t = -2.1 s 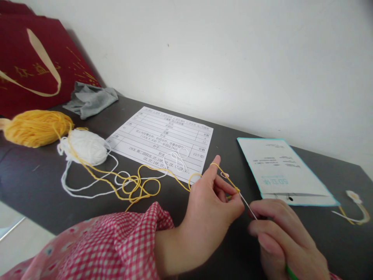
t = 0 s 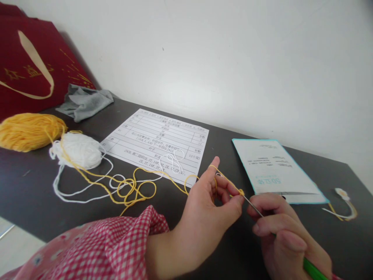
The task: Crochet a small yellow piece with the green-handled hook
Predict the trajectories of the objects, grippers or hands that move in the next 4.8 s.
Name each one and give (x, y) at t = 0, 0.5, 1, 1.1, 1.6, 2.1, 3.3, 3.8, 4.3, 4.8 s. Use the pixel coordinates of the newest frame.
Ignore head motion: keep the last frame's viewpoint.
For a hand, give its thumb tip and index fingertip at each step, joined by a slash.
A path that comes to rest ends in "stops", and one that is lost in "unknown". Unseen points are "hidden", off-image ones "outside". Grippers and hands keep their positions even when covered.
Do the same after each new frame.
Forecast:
green-handled crochet hook: (309, 267) (289, 250) (273, 236) outside outside outside (321, 229) (355, 254) outside outside
small yellow crochet piece: (241, 193) (252, 202) (246, 211) (244, 211) (251, 226) (246, 222) (242, 200) (256, 220) (258, 235) (259, 246)
left hand: (245, 196)/(217, 158) (268, 218)/(238, 169) (245, 217)/(233, 165) (240, 217)/(236, 166) (253, 237)/(260, 204) (256, 227)/(254, 188) (263, 207)/(231, 166) (280, 233)/(257, 196) (279, 253)/(272, 215) (279, 266)/(281, 237)

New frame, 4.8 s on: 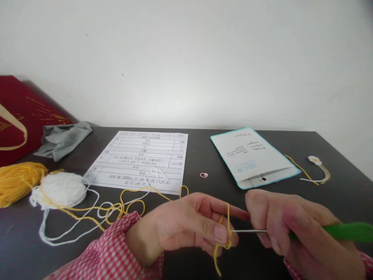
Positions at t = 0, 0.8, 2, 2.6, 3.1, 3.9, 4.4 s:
green-handled crochet hook: (332, 233) (347, 233) (280, 195) (280, 195) (266, 196) (235, 155) (241, 165)
small yellow crochet piece: (229, 236) (229, 235) (227, 198) (223, 196) (220, 193) (193, 165) (198, 169)
left hand: (237, 249)/(252, 221) (240, 246)/(256, 221) (230, 202)/(228, 184) (217, 189)/(219, 199) (215, 185)/(215, 200) (191, 158)/(187, 167) (196, 161)/(193, 173)
right hand: (289, 208)/(280, 272) (291, 201)/(285, 269) (254, 168)/(246, 202) (249, 172)/(240, 199) (216, 199)/(218, 194) (197, 175)/(196, 166) (195, 168)/(196, 159)

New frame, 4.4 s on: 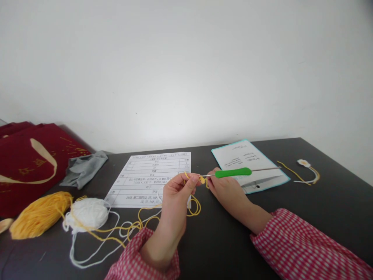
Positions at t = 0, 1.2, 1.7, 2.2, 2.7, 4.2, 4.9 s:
green-handled crochet hook: (234, 173) (252, 189) (255, 190) (264, 198) (270, 201) (272, 199) (272, 198)
small yellow crochet piece: (202, 180) (219, 194) (218, 194) (219, 196) (221, 197) stops
left hand: (200, 174)/(199, 184) (212, 190)/(216, 197) (215, 191)/(219, 198) (217, 189)/(220, 195) (221, 189)/(223, 197) (221, 189)/(224, 195) (222, 191)/(226, 196)
right hand: (201, 182)/(201, 173) (221, 187)/(218, 190) (219, 192)/(218, 196) (220, 195)/(220, 198) (222, 195)/(223, 197) (223, 197)/(224, 202) (222, 195)/(225, 197)

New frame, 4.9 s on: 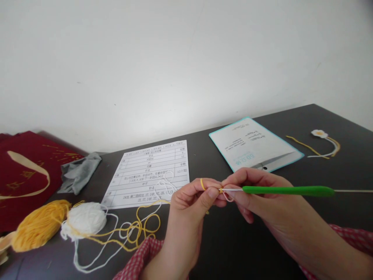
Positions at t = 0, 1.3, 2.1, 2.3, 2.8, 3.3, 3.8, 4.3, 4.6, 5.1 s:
green-handled crochet hook: (288, 191) (325, 219) (317, 211) (316, 213) (308, 209) (305, 197) (296, 193) (291, 191) (265, 178) (245, 184)
small yellow crochet piece: (221, 191) (230, 203) (228, 207) (229, 207) (226, 199) (228, 199) (226, 196) (219, 193) (219, 193) (222, 189)
pink stitch marker: (228, 195) (229, 194) (229, 201) (231, 202) (226, 191) (225, 192) (224, 191) (223, 190) (218, 188) (221, 185)
left hand: (220, 185)/(225, 191) (225, 205)/(234, 204) (214, 219)/(227, 217) (211, 216)/(227, 218) (216, 206)/(226, 206) (221, 204)/(229, 206) (223, 204)/(233, 206) (217, 195)/(220, 198) (217, 194)/(217, 194) (226, 194)/(201, 157)
right hand: (220, 190)/(224, 192) (221, 199)/(230, 202) (217, 206)/(231, 202) (229, 194)/(232, 201) (225, 189)/(229, 193) (224, 185)/(229, 196) (223, 187)/(225, 197) (225, 188)/(223, 191) (228, 184)/(220, 188) (224, 186)/(219, 185)

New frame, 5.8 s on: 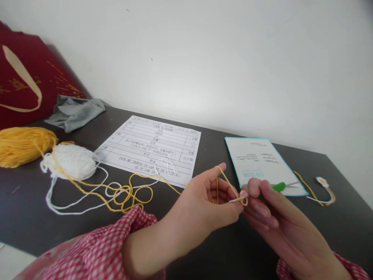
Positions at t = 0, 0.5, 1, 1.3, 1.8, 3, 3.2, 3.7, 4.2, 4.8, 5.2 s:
green-handled crochet hook: (277, 187) (286, 194) (320, 202) (315, 207) (329, 204) (334, 243) (329, 259) (310, 261) (306, 257) (293, 209) (322, 207)
small yellow crochet piece: (241, 200) (246, 215) (244, 210) (243, 207) (245, 210) (239, 204) (235, 198) (227, 189) (223, 185) (233, 197) (239, 208)
pink stitch marker: (244, 198) (251, 216) (249, 210) (249, 206) (249, 211) (242, 202) (238, 196) (230, 185) (226, 180) (237, 195) (245, 207)
left hand: (258, 213)/(229, 164) (258, 226)/(242, 177) (266, 222)/(238, 173) (260, 221)/(235, 171) (257, 221)/(240, 175) (253, 212)/(234, 174) (250, 204)/(230, 172) (234, 189)/(210, 159) (233, 184)/(208, 161) (245, 200)/(214, 167) (257, 214)/(219, 171)
right hand: (263, 178)/(253, 199) (266, 170)/(285, 216) (285, 207)/(282, 220) (301, 188)/(275, 221) (296, 174)/(296, 223) (281, 204)/(281, 233) (268, 212)/(266, 236) (261, 207)/(251, 227) (260, 202)/(248, 222) (268, 178)/(258, 210) (282, 173)/(279, 221)

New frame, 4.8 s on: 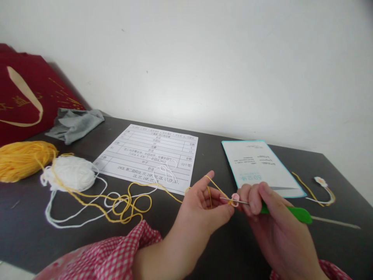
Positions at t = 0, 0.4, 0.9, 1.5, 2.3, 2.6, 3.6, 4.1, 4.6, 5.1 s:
green-handled crochet hook: (287, 212) (313, 210) (332, 227) (299, 267) (256, 273) (295, 247) (278, 275) (245, 214) (243, 221) (299, 216)
small yellow crochet piece: (231, 202) (237, 213) (239, 220) (226, 207) (219, 190) (218, 190) (229, 200) (229, 199) (226, 202) (222, 199)
pink stitch marker: (235, 200) (243, 212) (244, 218) (229, 204) (223, 186) (220, 186) (234, 197) (234, 195) (231, 199) (224, 194)
left hand: (242, 206)/(212, 172) (254, 219)/(217, 176) (257, 226)/(219, 180) (237, 209)/(207, 178) (222, 187)/(201, 162) (218, 191)/(199, 159) (237, 200)/(207, 161) (239, 202)/(217, 167) (227, 203)/(212, 162) (219, 203)/(214, 165)
right hand: (261, 183)/(254, 215) (273, 178)/(275, 226) (277, 189)/(285, 240) (246, 206)/(251, 238) (228, 230)/(232, 243) (264, 204)/(253, 233) (252, 249)/(244, 246) (255, 275)/(239, 239) (255, 254)/(242, 246) (260, 181)/(257, 218)

